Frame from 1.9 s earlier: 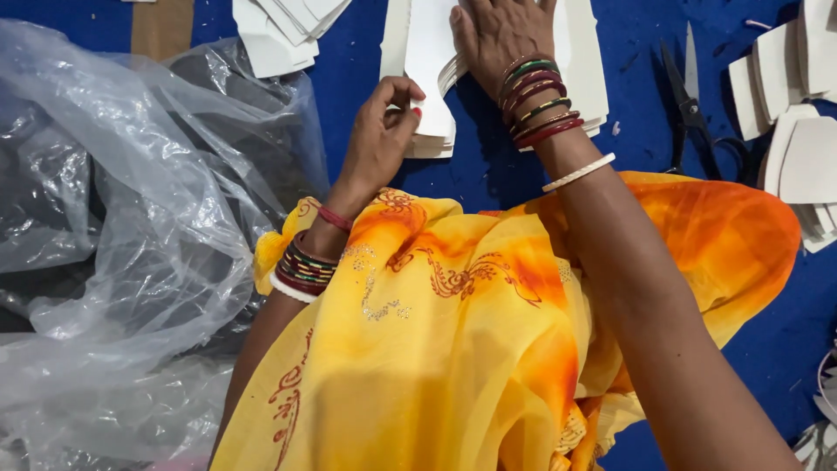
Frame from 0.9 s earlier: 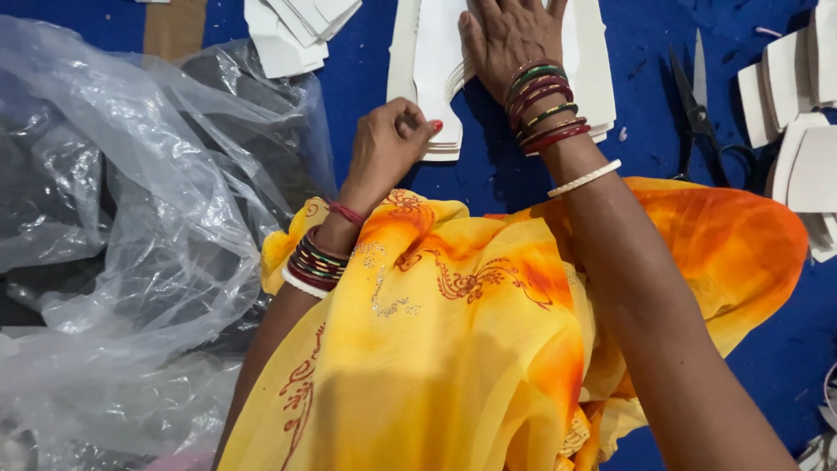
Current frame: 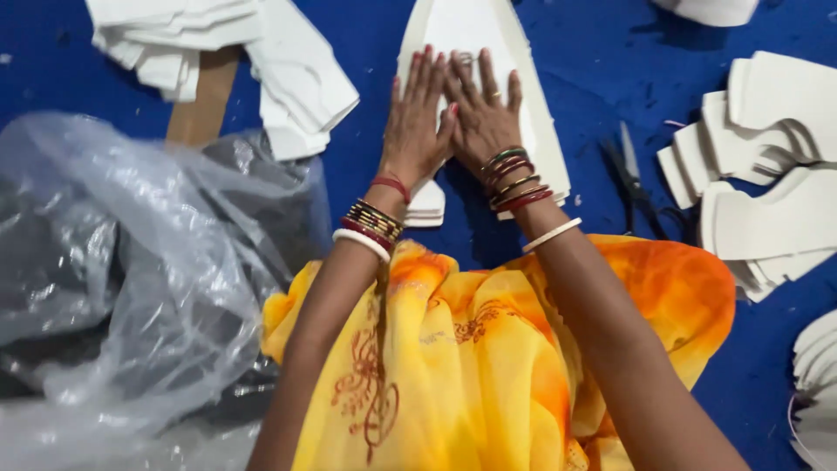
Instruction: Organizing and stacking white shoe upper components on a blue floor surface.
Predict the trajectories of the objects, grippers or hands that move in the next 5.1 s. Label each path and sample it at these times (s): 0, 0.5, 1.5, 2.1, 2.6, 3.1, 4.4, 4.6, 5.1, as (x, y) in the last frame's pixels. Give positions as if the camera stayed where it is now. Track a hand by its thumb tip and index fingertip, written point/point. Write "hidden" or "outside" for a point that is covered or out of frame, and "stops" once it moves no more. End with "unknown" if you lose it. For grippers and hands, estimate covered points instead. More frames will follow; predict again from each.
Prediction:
black-handled scissors: (636, 191) (668, 214) (755, 376) (728, 382) stops
cream U-shaped shoe upper with toe patch: (798, 150) (798, 150) (798, 150) (798, 150) (750, 131) (674, 101) (467, 102) stops
white side panel piece: hidden hidden hidden (298, 69) (298, 69) (298, 69) (298, 69) (297, 67) (273, 73)
left hand: (456, 106)/(441, 53) (452, 122)/(421, 73) (461, 164)/(425, 73) (460, 162)/(409, 89) (480, 120)/(444, 57) (434, 129)/(397, 37) (352, 56)/(301, 18) (324, 62)/(280, 22) (252, 90)/(253, 58)
right hand: (448, 114)/(445, 66) (583, 152)/(615, 123) (761, 335)/(781, 368) outside unknown

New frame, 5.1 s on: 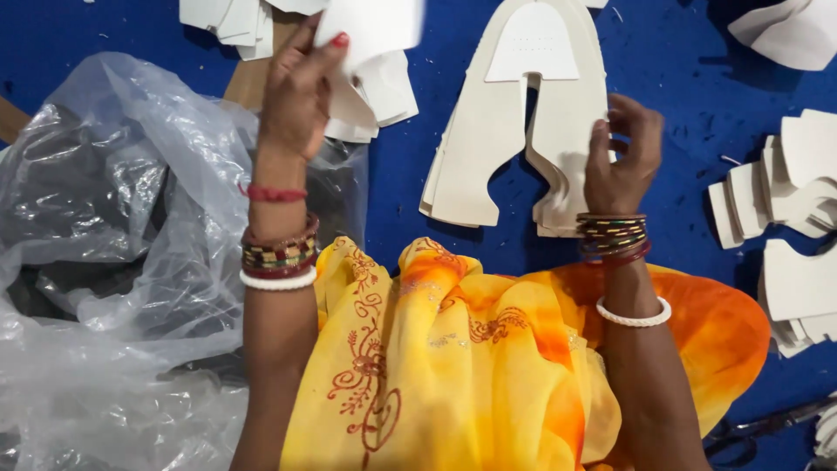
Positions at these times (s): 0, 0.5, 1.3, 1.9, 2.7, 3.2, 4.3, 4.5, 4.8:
white side panel piece: (366, 33) (488, 150) (487, 131) (489, 127) (498, 128) (499, 137) (502, 139) (502, 112) (502, 112)
left hand: (340, 47)/(346, 15) (472, 156)/(468, 123) (470, 133)/(465, 96) (473, 128)/(466, 92) (479, 125)/(478, 93) (490, 128)/(489, 93) (482, 191)/(477, 178) (485, 177)/(475, 165) (510, 159)/(501, 102)
right hand: (596, 123)/(607, 103) (516, 161)/(511, 144) (534, 122)/(545, 84) (537, 120)/(548, 84) (542, 118)/(553, 81) (519, 126)/(523, 81) (515, 123)/(522, 84) (515, 125)/(522, 81) (516, 123)/(519, 78)

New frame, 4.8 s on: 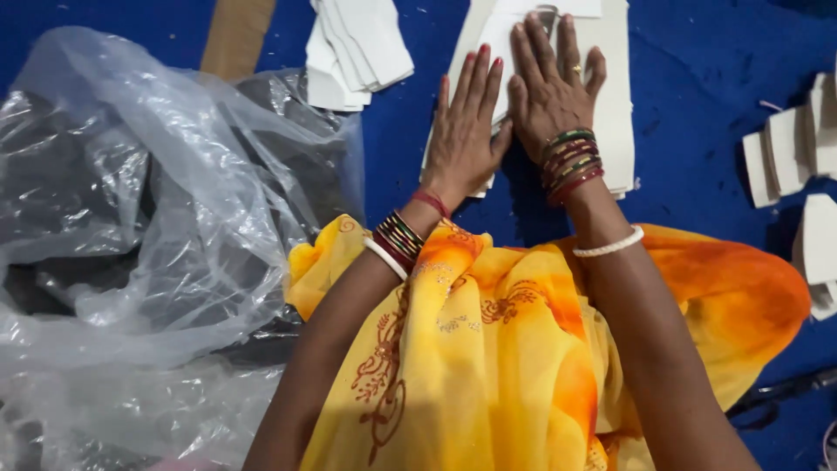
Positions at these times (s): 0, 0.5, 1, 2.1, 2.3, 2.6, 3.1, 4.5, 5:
white side panel piece: (374, 37) (374, 37) outside (619, 72) (636, 89) (578, 86) (563, 81) (557, 84) (570, 92)
left hand: (510, 122)/(498, 57) (493, 139)/(480, 100) outside (569, 134)/(578, 66) (509, 123)/(488, 30) (508, 126)/(472, 45) (495, 49)/(524, 12) unknown
right hand: (515, 81)/(518, 28) (478, 63)/outside (473, 75)/(493, 4) (607, 99)/(608, 55) (643, 107)/(640, 78) (595, 97)/(613, 69) (584, 89)/(601, 65) (576, 87)/(600, 51) (583, 155)/(595, 110)

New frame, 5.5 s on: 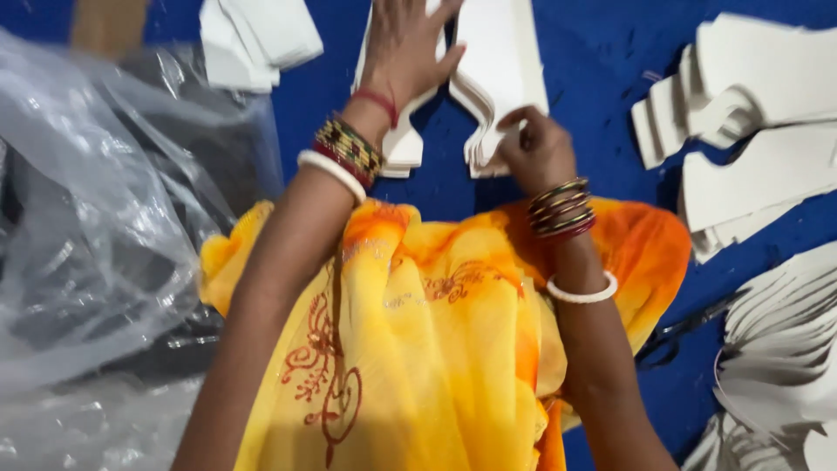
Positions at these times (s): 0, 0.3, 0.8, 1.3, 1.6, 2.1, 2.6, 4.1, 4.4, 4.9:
white side panel piece: (493, 65) (550, 85) (550, 85) (550, 85) (550, 85) (550, 85) hidden hidden hidden hidden
cream U-shaped shoe upper with toe patch: (778, 120) (778, 120) (778, 120) (778, 120) (782, 140) outside (481, 11) outside stops
white side panel piece: (279, 29) (279, 29) (279, 29) (279, 29) (279, 29) (279, 29) (279, 29) outside outside outside
right hand: (505, 142)/(506, 124) (492, 117)/(524, 78) (486, 132)/(552, 82) (770, 179)/(810, 216) (774, 174)/(822, 210) (760, 79)/(811, 35) (533, 40)/(556, 7) (573, 47)/(598, 14) (572, 50)/(598, 16) (493, 70)/outside

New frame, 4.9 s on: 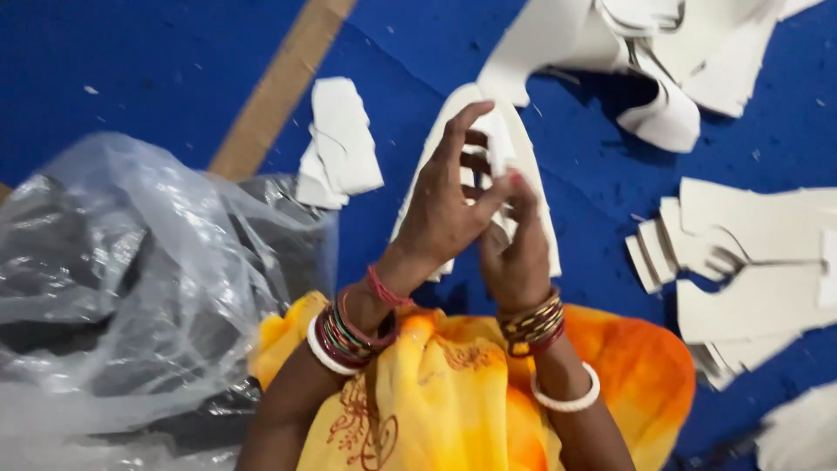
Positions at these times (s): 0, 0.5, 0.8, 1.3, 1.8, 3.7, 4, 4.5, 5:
white side panel piece: (500, 164) (506, 205) (501, 209) (494, 207) (489, 205) (504, 186) stops
left hand: (509, 179)/(481, 99) (455, 185)/(468, 165) stops
right hand: (486, 216)/(512, 174) (517, 215)/(526, 196) (509, 219)/(521, 200) (504, 216)/(517, 198) (505, 219)/(520, 199) (504, 243)/(528, 223) (464, 210)/(496, 166) (473, 194)/(479, 157) (475, 195)/(482, 157)

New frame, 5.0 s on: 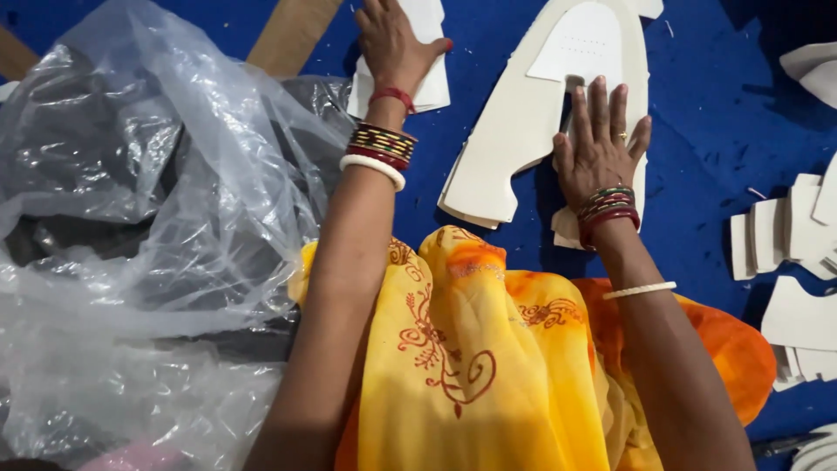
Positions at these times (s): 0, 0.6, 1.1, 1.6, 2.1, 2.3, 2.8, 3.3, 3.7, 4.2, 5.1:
white side panel piece: (418, 39) (321, 35) (583, 170) (530, 134) (533, 145) (532, 146) (533, 150) (539, 144) (534, 152) (534, 159) (541, 163)
left hand: (446, 35)/outside outside/(301, 8) (525, 183)/(529, 136) (487, 134)/(486, 100) (487, 142)/(490, 107) (484, 142)/(488, 107) (485, 143)/(490, 107) (488, 143)/(490, 102) (492, 149)/(496, 107) (482, 208)/(472, 139) (484, 202)/(485, 158)
right hand: (558, 137)/(578, 88) (562, 141)/(578, 93) (562, 171)/(566, 143) (561, 149)/(577, 108) (561, 150)/(575, 109) (559, 151)/(573, 112) (559, 150)/(573, 112) (563, 147)/(576, 109) (542, 142)/(560, 97) (527, 134)/(540, 97) (526, 135)/(538, 104)

